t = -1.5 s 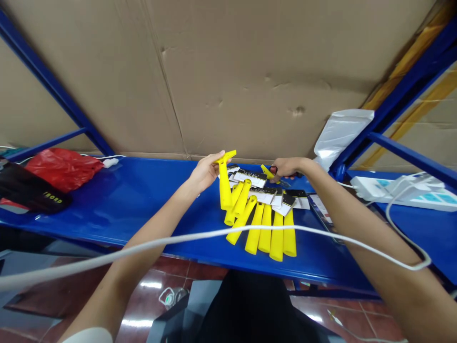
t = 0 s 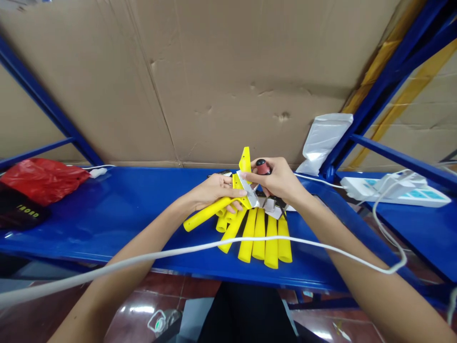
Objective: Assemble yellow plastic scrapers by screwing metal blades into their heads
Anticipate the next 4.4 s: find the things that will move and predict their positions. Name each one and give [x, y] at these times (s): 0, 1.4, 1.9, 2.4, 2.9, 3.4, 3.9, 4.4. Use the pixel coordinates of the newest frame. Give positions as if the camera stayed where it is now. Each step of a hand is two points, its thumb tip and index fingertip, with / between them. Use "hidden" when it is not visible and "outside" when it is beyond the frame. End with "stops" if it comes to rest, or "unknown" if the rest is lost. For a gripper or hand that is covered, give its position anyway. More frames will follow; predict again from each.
yellow scraper handle: [213, 209] [215, 203] [215, 206] [213, 214] [217, 214] [222, 211] [220, 207] [218, 204]
red and black screwdriver: [266, 179] [297, 174] [289, 176] [270, 184] [263, 181] [267, 181] [272, 184] [272, 184]
yellow clamp plate: [245, 166] [270, 141] [267, 165] [248, 186] [243, 187] [245, 185] stops
metal scraper blade: [248, 190] [240, 177] [243, 181] [239, 180] [238, 175] [240, 173] [246, 176] [252, 179]
left hand: [250, 194]/[249, 193] [244, 178]/[244, 179] [247, 184]/[248, 183] [246, 194]/[251, 192] [246, 191]/[248, 189] [247, 185]/[252, 186] [247, 183]/[253, 183] [247, 180]/[251, 185]
right hand: [237, 175]/[246, 175] [277, 140]/[268, 148] [258, 154]/[273, 166] [244, 182]/[250, 180] [240, 184]/[246, 181] [239, 183]/[253, 184] [246, 181]/[250, 183] [246, 177]/[251, 180]

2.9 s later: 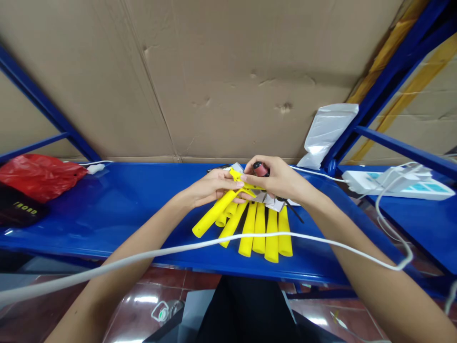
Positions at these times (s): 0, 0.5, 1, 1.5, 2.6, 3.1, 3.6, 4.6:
yellow scraper handle: [217, 210] [221, 206] [219, 202] [218, 199] [221, 200] [221, 199] [223, 199] [228, 183]
red and black screwdriver: [264, 175] [268, 176] [272, 179] [273, 178] [275, 175] [277, 173] stops
yellow clamp plate: [243, 182] [245, 180] [248, 178] [248, 180] [249, 178] [248, 175] [248, 174] [237, 151]
metal scraper blade: [238, 170] [240, 167] [246, 170] [252, 174] [252, 169] [252, 167] [252, 165] [241, 143]
left hand: [246, 186]/[248, 183] [247, 180]/[252, 180] [247, 177]/[253, 177] [247, 174]/[251, 179] [250, 172]/[255, 176] [253, 177]/[256, 173] [251, 178]/[254, 172] [235, 155]/[233, 154]
right hand: [240, 178]/[247, 176] [239, 177]/[253, 179] [246, 176]/[250, 178] [246, 172]/[251, 174] [244, 168]/[250, 170] [245, 166]/[252, 169] [245, 165]/[253, 169] [247, 160]/[260, 163]

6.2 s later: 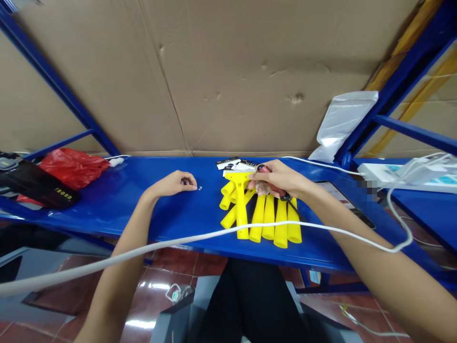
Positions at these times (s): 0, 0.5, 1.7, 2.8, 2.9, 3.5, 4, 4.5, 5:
yellow scraper handle: [241, 202] [241, 203] [240, 203] [241, 183] [241, 184] [241, 191] [237, 200] stops
red and black screwdriver: [277, 189] [277, 189] [276, 190] [281, 177] [280, 178] [278, 182] [274, 188] stops
yellow clamp plate: [239, 176] [239, 178] [240, 176] [245, 152] [244, 153] [242, 162] [239, 174] stops
metal scraper blade: [240, 171] [239, 172] hidden [247, 146] [247, 147] [243, 155] hidden hidden hidden
left hand: [200, 189]/[197, 188] [204, 189]/[200, 189] [231, 178]/[229, 174] [201, 192]/[203, 189] [202, 192]/[202, 189] [214, 174]/[211, 172] [247, 171]/[243, 169] [244, 175]/[246, 172] [240, 178]/[245, 172]
right hand: [247, 178]/[251, 188] [246, 178]/[250, 188] [245, 176]/[249, 185] [256, 157]/[264, 162] [255, 157]/[263, 163] [250, 166]/[258, 170] [244, 170]/[249, 179] [245, 170]/[247, 180] [245, 173]/[251, 182]

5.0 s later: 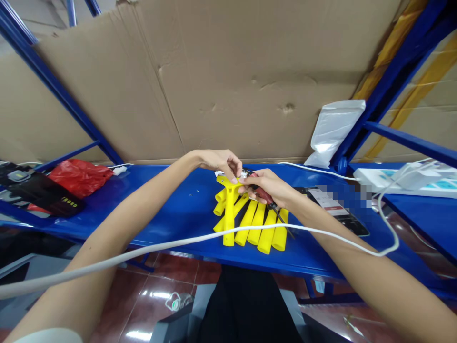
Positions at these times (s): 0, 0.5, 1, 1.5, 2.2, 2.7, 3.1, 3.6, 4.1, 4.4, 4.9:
yellow scraper handle: [229, 210] [233, 209] [234, 181] [250, 182] [198, 216] [178, 170] [184, 179] [184, 179] [185, 186] stops
red and black screwdriver: [264, 195] [266, 192] [274, 182] [313, 192] [335, 191] [239, 163] [219, 173] [218, 172] [255, 154] [256, 156] [251, 161]
yellow clamp plate: [229, 183] [232, 180] [241, 156] [261, 161] [212, 179] [185, 150] [194, 162] [195, 161] [204, 170] [208, 173] [209, 173]
metal scraper blade: hidden hidden [245, 150] [264, 154] [213, 169] [186, 146] [196, 158] [197, 157] [207, 166] [211, 168] hidden
left hand: [233, 186]/[238, 180] [239, 179]/[245, 173] [244, 185]/[247, 160] [260, 191]/[264, 161] [208, 204]/[204, 180] [187, 162]/[182, 148] [191, 172]/[191, 160] [192, 171]/[193, 159] [195, 177]/[200, 168] [198, 179]/[205, 171] [199, 180]/[204, 172]
right hand: [238, 181]/[244, 189] [240, 177]/[244, 186] [248, 161]/[260, 166] [269, 161]/[276, 178] [298, 159]/[308, 168] [228, 158]/[250, 152] [207, 174]/[227, 165] [209, 171]/[229, 164] [250, 149]/[273, 147] [252, 150]/[273, 149] [247, 155]/[268, 154]

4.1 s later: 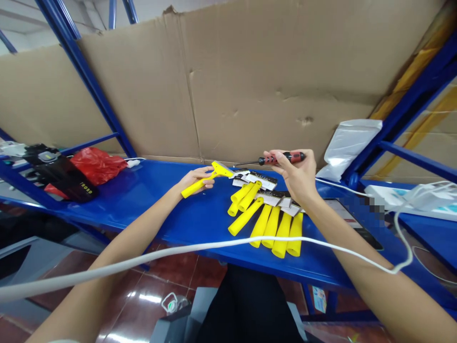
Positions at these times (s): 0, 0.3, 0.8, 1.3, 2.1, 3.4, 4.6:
yellow scraper handle: [201, 184] [204, 186] [204, 186] [204, 186] [205, 187] [230, 182] [227, 183]
red and black screwdriver: [277, 159] [278, 161] [274, 166] [270, 168] [267, 171] [293, 157] [286, 164]
yellow clamp plate: [221, 171] [225, 173] [226, 173] [225, 174] [227, 175] [244, 162] [240, 165]
metal scraper blade: [224, 167] [228, 169] hidden hidden hidden [246, 158] [242, 161]
left hand: [212, 176]/[217, 168] [215, 178]/[222, 172] [216, 179]/[221, 172] [216, 180]/[220, 172] [218, 180]/[222, 172] [248, 169]/[235, 162] [242, 172]/[232, 166]
right hand: [275, 153]/[295, 154] [276, 155]/[295, 156] [272, 159]/[289, 161] [267, 162]/[285, 162] [259, 171]/[277, 167] [287, 157]/[299, 148] [277, 163]/[291, 155]

